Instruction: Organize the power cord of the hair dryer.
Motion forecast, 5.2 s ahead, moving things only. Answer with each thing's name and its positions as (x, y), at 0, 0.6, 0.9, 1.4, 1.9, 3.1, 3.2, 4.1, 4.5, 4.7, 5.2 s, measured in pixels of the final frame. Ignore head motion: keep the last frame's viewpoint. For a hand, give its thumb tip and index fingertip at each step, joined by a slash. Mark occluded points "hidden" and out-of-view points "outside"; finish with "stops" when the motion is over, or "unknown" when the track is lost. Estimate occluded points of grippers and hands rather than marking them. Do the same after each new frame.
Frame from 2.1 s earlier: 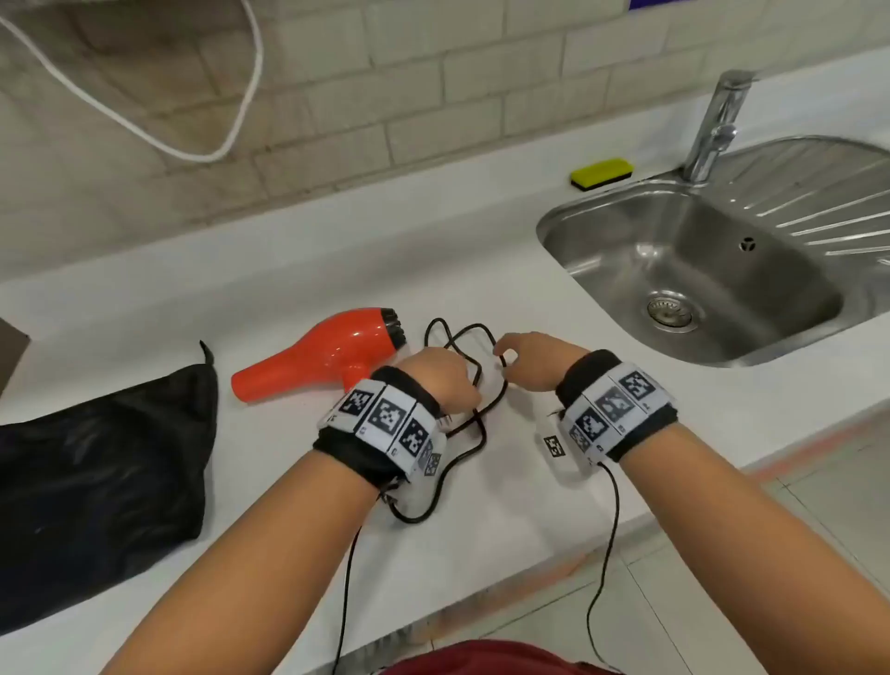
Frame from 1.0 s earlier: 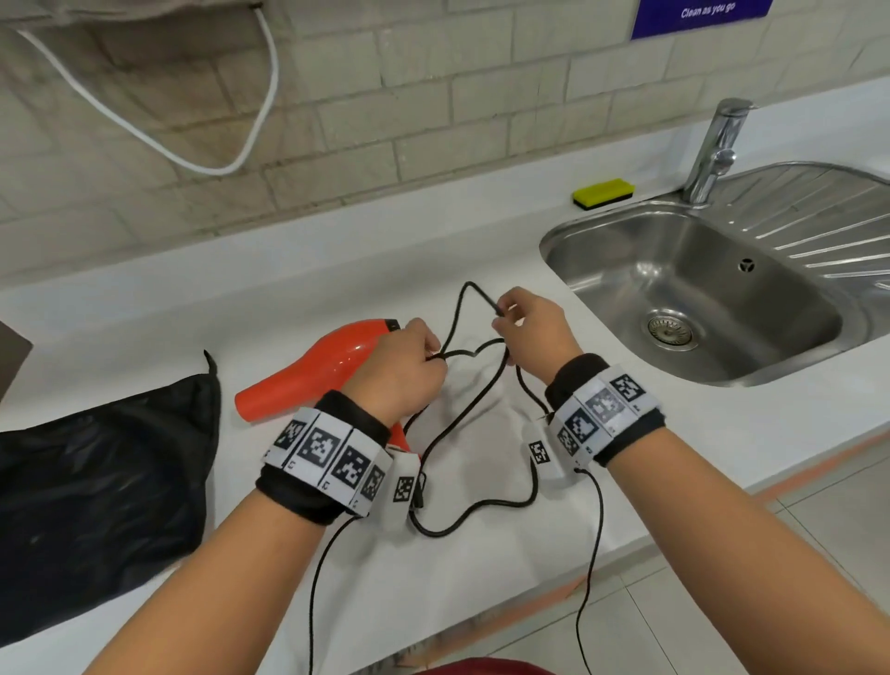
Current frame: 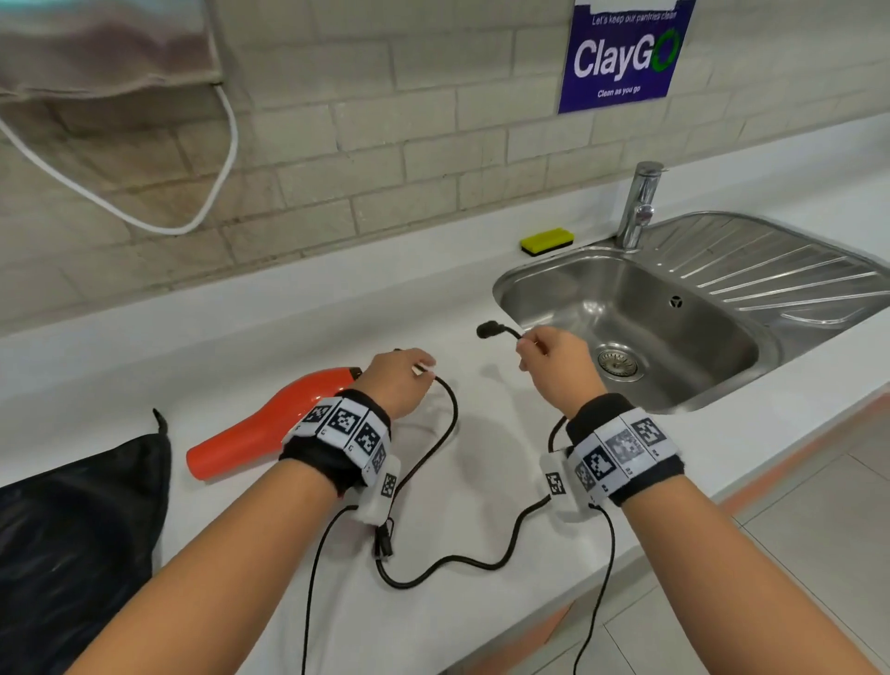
orange hair dryer: (296, 408) (296, 408) (296, 408) (296, 408) (296, 408) (283, 434) (279, 419) (273, 430) (265, 422) (256, 419) (250, 398)
black hair dryer power cord: (448, 438) (439, 434) (421, 436) (424, 437) (426, 448) (416, 447) (411, 427) (382, 405) (357, 397) (375, 397) (379, 383)
left hand: (429, 367)/(434, 364) (359, 319)/(346, 315) (318, 318)/(315, 325) (269, 301)/(268, 305) (369, 403)/(371, 402) (356, 455)/(378, 436) (353, 427)/(367, 411) (282, 329)/(296, 325) (292, 322)/(291, 290) (307, 321)/(316, 273) (320, 275)/(340, 274)
right hand: (524, 338)/(516, 349) (466, 400)/(470, 414) (456, 399)/(434, 403) (469, 420)/(446, 407) (444, 441)/(429, 429) (438, 446)/(435, 448) (432, 407)/(428, 412) (390, 339)/(383, 328) (341, 320)/(335, 329) (358, 278)/(344, 284) (344, 238)/(325, 239)

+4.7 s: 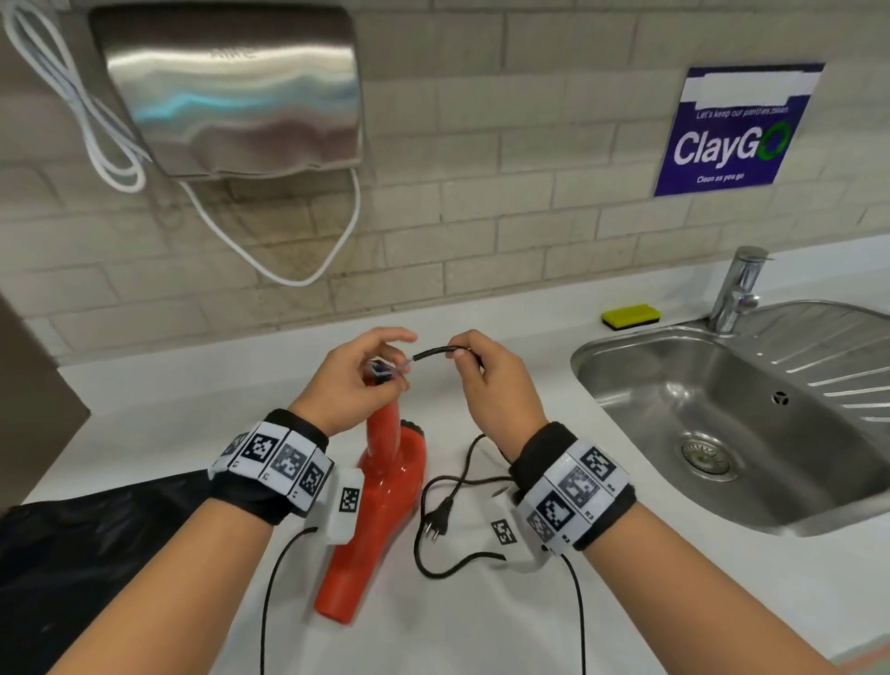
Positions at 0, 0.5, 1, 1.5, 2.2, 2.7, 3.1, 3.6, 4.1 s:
orange hair dryer: (384, 494) (389, 483) (375, 468) (382, 480) (381, 478) (373, 495) (385, 493) stops
black hair dryer power cord: (459, 466) (465, 453) (462, 455) (442, 422) (449, 419) (435, 381) (446, 378) (448, 372) (437, 368)
left hand: (404, 381)/(420, 339) (424, 342)/(442, 343) (394, 294)/(411, 314) (358, 272)/(398, 279) (396, 268)/(446, 304) (418, 270)/(445, 358) (411, 313)/(445, 342) (426, 292)/(449, 344) (388, 284)/(424, 301)
right hand: (457, 347)/(443, 351) (449, 310)/(432, 309) (433, 358)/(422, 331) (436, 404)/(423, 368) (404, 347)/(397, 342) (406, 311)/(420, 330) (448, 313)/(429, 314) (466, 300)/(447, 315) (448, 386)/(442, 363)

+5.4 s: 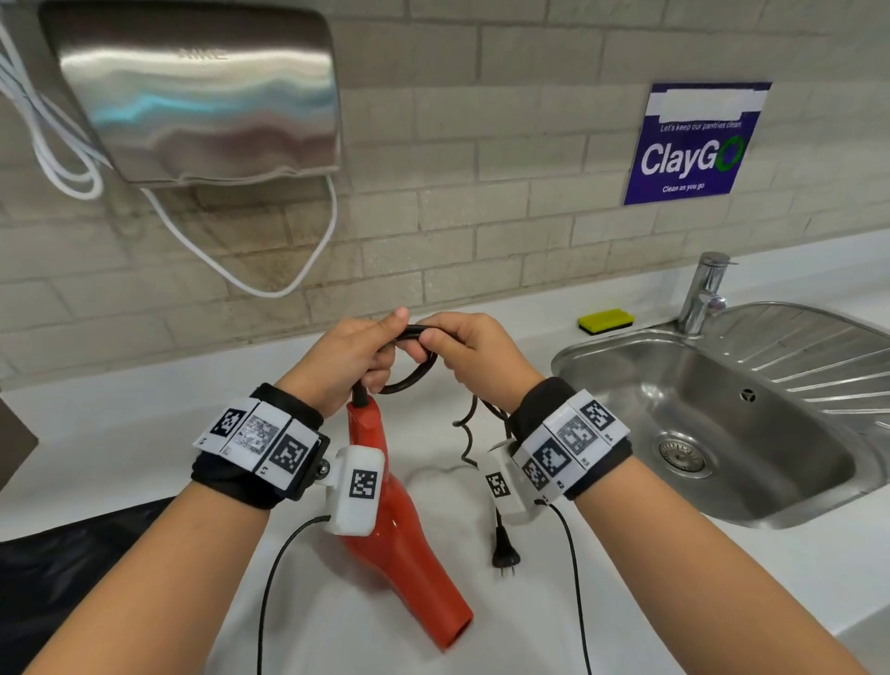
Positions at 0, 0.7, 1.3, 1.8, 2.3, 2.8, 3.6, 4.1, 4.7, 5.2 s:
orange hair dryer: (385, 522) (392, 537) (396, 541) (394, 537) (392, 530) (388, 527) (381, 523) (378, 530) (373, 532) (378, 537)
black hair dryer power cord: (434, 383) (456, 406) (462, 401) (454, 361) (478, 340) (467, 336) (450, 348) (417, 381) (401, 393) (408, 392)
left hand: (408, 306)/(422, 356) (424, 302)/(429, 348) (423, 297)/(432, 346) (415, 294)/(421, 340) (419, 300)/(429, 339) (413, 301)/(430, 339) (396, 297)/(404, 340) (387, 307)/(398, 350) (356, 308)/(365, 344) (383, 310)/(389, 347)
right hand: (427, 331)/(409, 340) (479, 421)/(524, 441) (494, 533)/(505, 523) (450, 410)/(457, 403) (444, 356)/(450, 347) (426, 338)/(428, 340) (438, 383)/(433, 395) (500, 431)/(487, 434) (514, 497)/(523, 489) (393, 416)/(378, 420)

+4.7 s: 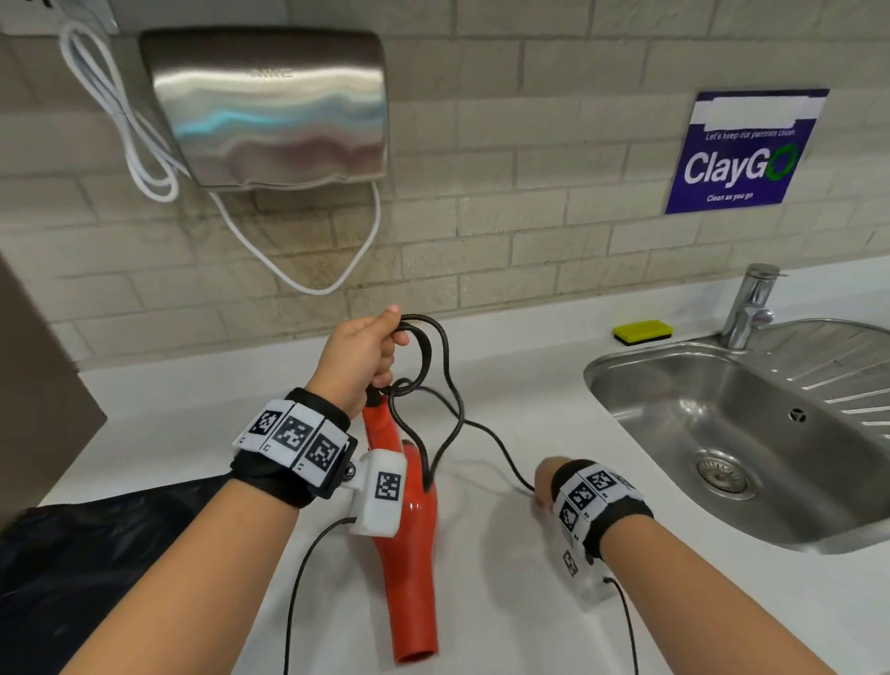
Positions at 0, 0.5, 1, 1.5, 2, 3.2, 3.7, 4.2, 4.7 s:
black hair dryer power cord: (434, 388) (441, 385) (446, 380) (436, 377) (428, 375) (419, 383) (431, 379) (441, 375) (459, 380)
left hand: (396, 303)/(403, 337) (421, 306)/(425, 341) (403, 302)/(414, 337) (400, 304)/(408, 339) (413, 309)/(418, 344) (397, 322)/(379, 340) (415, 323)/(432, 358) (436, 333)/(444, 367) (429, 323)/(439, 355)
right hand: (541, 500)/(551, 494) (426, 409)/(412, 411) (487, 420)/(480, 402) (469, 393)/(457, 401) (465, 322)/(441, 318) (438, 357)/(436, 372) (449, 298)/(442, 310) (454, 287)/(440, 294) (516, 399)/(507, 407)

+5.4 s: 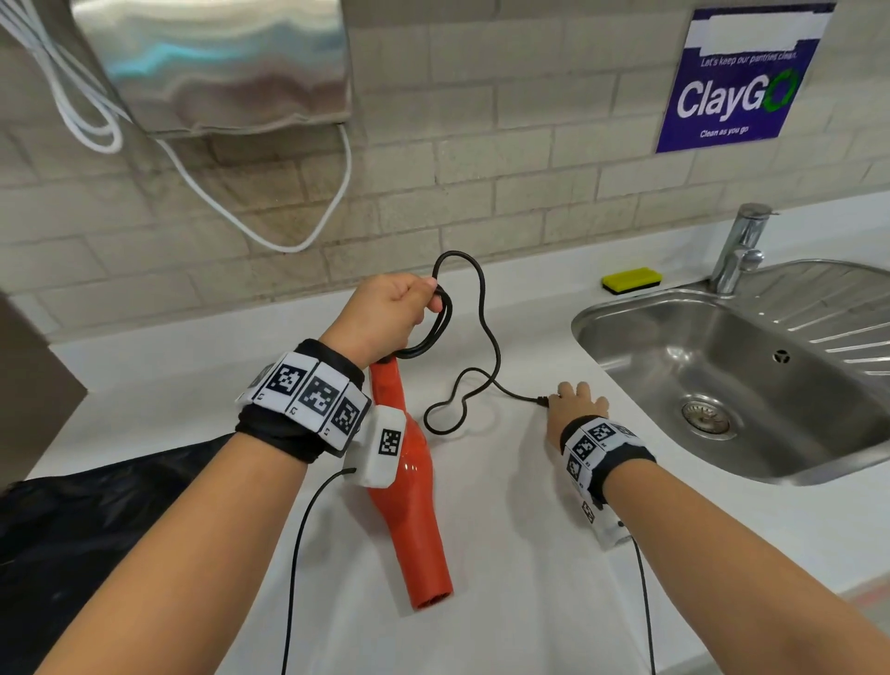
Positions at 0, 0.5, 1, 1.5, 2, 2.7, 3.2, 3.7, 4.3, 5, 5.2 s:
black hair dryer power cord: (456, 348) (458, 342) (459, 314) (459, 310) (433, 303) (434, 310) (420, 331) (425, 315) (423, 324) stops
left hand: (431, 277)/(439, 311) (434, 270)/(445, 305) (431, 267)/(445, 299) (443, 283)/(455, 307) (405, 264)/(423, 282) (411, 265)/(428, 286) (382, 262)/(399, 283) (412, 271)/(430, 290) (404, 264)/(423, 292) (420, 260)/(430, 300) (418, 272)/(430, 297)
right hand: (562, 418)/(555, 403) (527, 436)/(537, 447) (435, 336)/(454, 322) (428, 309)/(457, 289) (442, 373)/(437, 392) (400, 352)/(382, 335) (501, 406)/(500, 411) (443, 222)/(424, 241) (414, 265)/(421, 254) (400, 303)/(409, 275) (415, 326)/(420, 347)

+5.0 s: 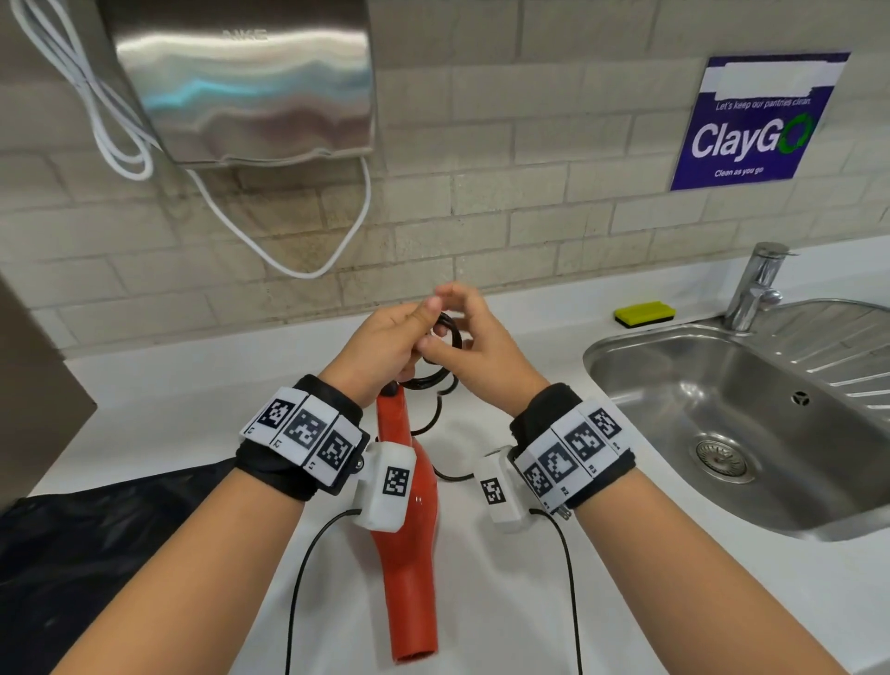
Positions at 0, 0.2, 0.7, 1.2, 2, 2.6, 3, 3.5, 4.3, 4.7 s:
black hair dryer power cord: (438, 367) (436, 365) (434, 368) (449, 369) (448, 360) (456, 370) (461, 350) (497, 351) (475, 356) (425, 365)
left hand: (436, 296)/(445, 336) (434, 307)/(445, 333) (419, 292)/(428, 329) (454, 323)/(465, 325) (428, 309)/(449, 303) (436, 307)/(455, 302) (442, 307)/(457, 304) (444, 305)/(463, 297) (428, 295)/(449, 293) (412, 291)/(429, 295)
right hand: (415, 338)/(425, 309) (429, 359)/(432, 381) (459, 325)/(449, 346) (465, 289)/(458, 306) (500, 299)/(475, 305) (532, 511)/(532, 498) (482, 416)/(486, 403) (461, 346)/(477, 338) (444, 368)/(438, 377) (531, 468)/(521, 459)

